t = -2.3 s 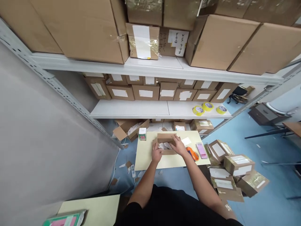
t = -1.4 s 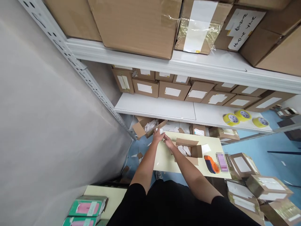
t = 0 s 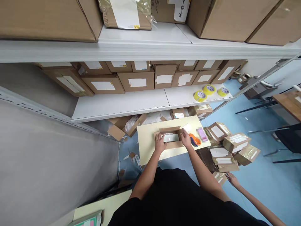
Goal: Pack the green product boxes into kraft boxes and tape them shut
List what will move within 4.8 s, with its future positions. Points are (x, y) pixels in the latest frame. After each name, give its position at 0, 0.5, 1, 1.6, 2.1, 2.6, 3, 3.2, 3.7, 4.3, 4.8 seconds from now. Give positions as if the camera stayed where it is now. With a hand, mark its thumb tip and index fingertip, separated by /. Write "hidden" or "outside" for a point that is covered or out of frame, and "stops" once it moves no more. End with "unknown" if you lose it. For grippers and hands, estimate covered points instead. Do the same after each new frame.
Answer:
small kraft box: (170, 138) (171, 134) (167, 141) (146, 205) outside outside outside outside outside outside (179, 180)
green product box: (171, 137) (171, 137) (169, 145) (152, 215) outside outside outside outside outside outside (187, 190)
left hand: (166, 143)/(164, 136) (166, 143)/(166, 144) (166, 152)/(165, 151) (155, 209)/(154, 206) outside outside outside outside outside outside (177, 191)/(177, 190)
right hand: (180, 133)/(182, 129) (180, 133)/(180, 127) (172, 137)/(169, 128) (148, 197)/(135, 190) outside outside outside outside outside outside (188, 174)/(182, 164)

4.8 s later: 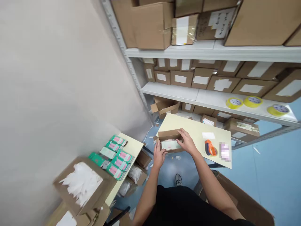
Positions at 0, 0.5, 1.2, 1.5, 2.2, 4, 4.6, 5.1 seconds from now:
small kraft box: (170, 141) (186, 128) (182, 124) (185, 127) (186, 126) (185, 127) (184, 124) (184, 124)
green product box: (170, 145) (184, 132) (183, 127) (186, 129) (185, 127) hidden hidden hidden
orange and blue tape dispenser: (211, 148) (211, 148) (211, 148) (211, 148) (211, 148) (200, 128) (192, 132) (191, 134)
left hand: (166, 152)/(166, 152) (179, 137)/(179, 137) (175, 126)/(174, 126) (178, 138)/(180, 128) (178, 128)/(179, 120) (181, 136)/(183, 128) (186, 125)/(187, 126) (190, 131)/(190, 132)
right hand: (177, 140)/(176, 131) (194, 132)/(197, 124) (193, 130)/(197, 125) (197, 135)/(203, 130) (192, 133)/(196, 132) (196, 129)/(196, 129) (189, 135)/(191, 133) (188, 138)/(190, 136)

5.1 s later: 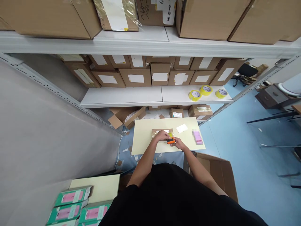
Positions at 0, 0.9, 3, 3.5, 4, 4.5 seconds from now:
orange and blue tape dispenser: (171, 139) (170, 138) (164, 133) (166, 134) (179, 133) (185, 134)
left hand: (169, 138)/(169, 138) (167, 133)/(167, 133) unknown
right hand: (170, 146)/(170, 142) (169, 143)/(170, 139) (167, 133)/(168, 133) (165, 134)/(169, 134) (179, 133)/(183, 132) (185, 133)/(189, 133)

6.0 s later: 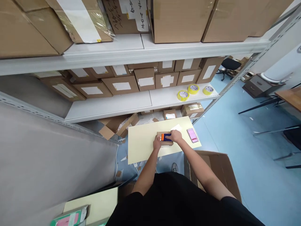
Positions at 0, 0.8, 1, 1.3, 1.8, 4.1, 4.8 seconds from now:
small kraft box: hidden (157, 138) (152, 141) (151, 140) (164, 142) (161, 140) (160, 140)
orange and blue tape dispenser: (166, 137) (170, 138) (159, 138) (151, 138) (162, 141) (167, 137) (174, 139)
right hand: (166, 138)/(172, 136) (169, 136)/(174, 136) (160, 137)/(165, 137) (151, 138)/(156, 137) (160, 141)/(165, 138) (167, 137)/(173, 135) (171, 140)/(174, 138)

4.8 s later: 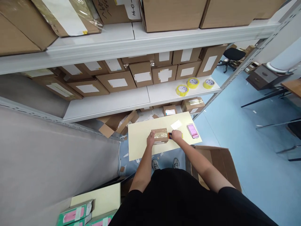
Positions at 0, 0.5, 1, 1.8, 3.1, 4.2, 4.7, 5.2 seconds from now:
small kraft box: (160, 136) (161, 135) (160, 135) (149, 134) (161, 124) (171, 128) stops
orange and blue tape dispenser: (173, 135) (182, 136) (185, 136) stops
white label sheet: (176, 125) (176, 125) (176, 125) (176, 125) (175, 124) (179, 121) (179, 122) (183, 121)
left hand: (153, 131)/(154, 132) (153, 131)/(154, 132) (153, 131)/(153, 132) (155, 144)/(150, 136) (156, 145)/(155, 135) (174, 121)/(172, 122) (178, 117)/(178, 122) (176, 122)/(177, 121)
right hand: (170, 136)/(174, 135) (182, 140)/(182, 139) (166, 135)/(166, 132) (161, 138)/(161, 134) (179, 124)/(179, 125) (181, 125)/(181, 120) (177, 126)/(176, 122) (187, 120)/(185, 122)

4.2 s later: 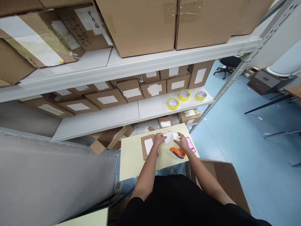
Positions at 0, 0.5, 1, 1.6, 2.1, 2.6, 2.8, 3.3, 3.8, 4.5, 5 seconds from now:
white label sheet: (171, 137) (170, 138) (175, 138) (175, 135) (171, 142) (148, 142) (148, 143) (152, 145) (151, 146) stops
left hand: (167, 137)/(164, 138) (170, 134)/(170, 138) (168, 139)/(169, 137) (168, 136)/(166, 136) (167, 137)/(169, 138) (152, 147)/(151, 144) (152, 148)/(151, 145) (156, 150)/(154, 147) (154, 151)/(153, 147) (153, 151)/(151, 146) (153, 151)/(150, 146)
right hand: (173, 140)/(175, 135) (169, 143)/(168, 138) (179, 137)/(178, 138) (188, 133)/(187, 136) (177, 140)/(177, 139) (160, 148)/(160, 147) (160, 149)/(161, 149) (162, 151)/(163, 152) (162, 151)/(163, 152) (161, 151)/(161, 152) (160, 152)/(161, 152)

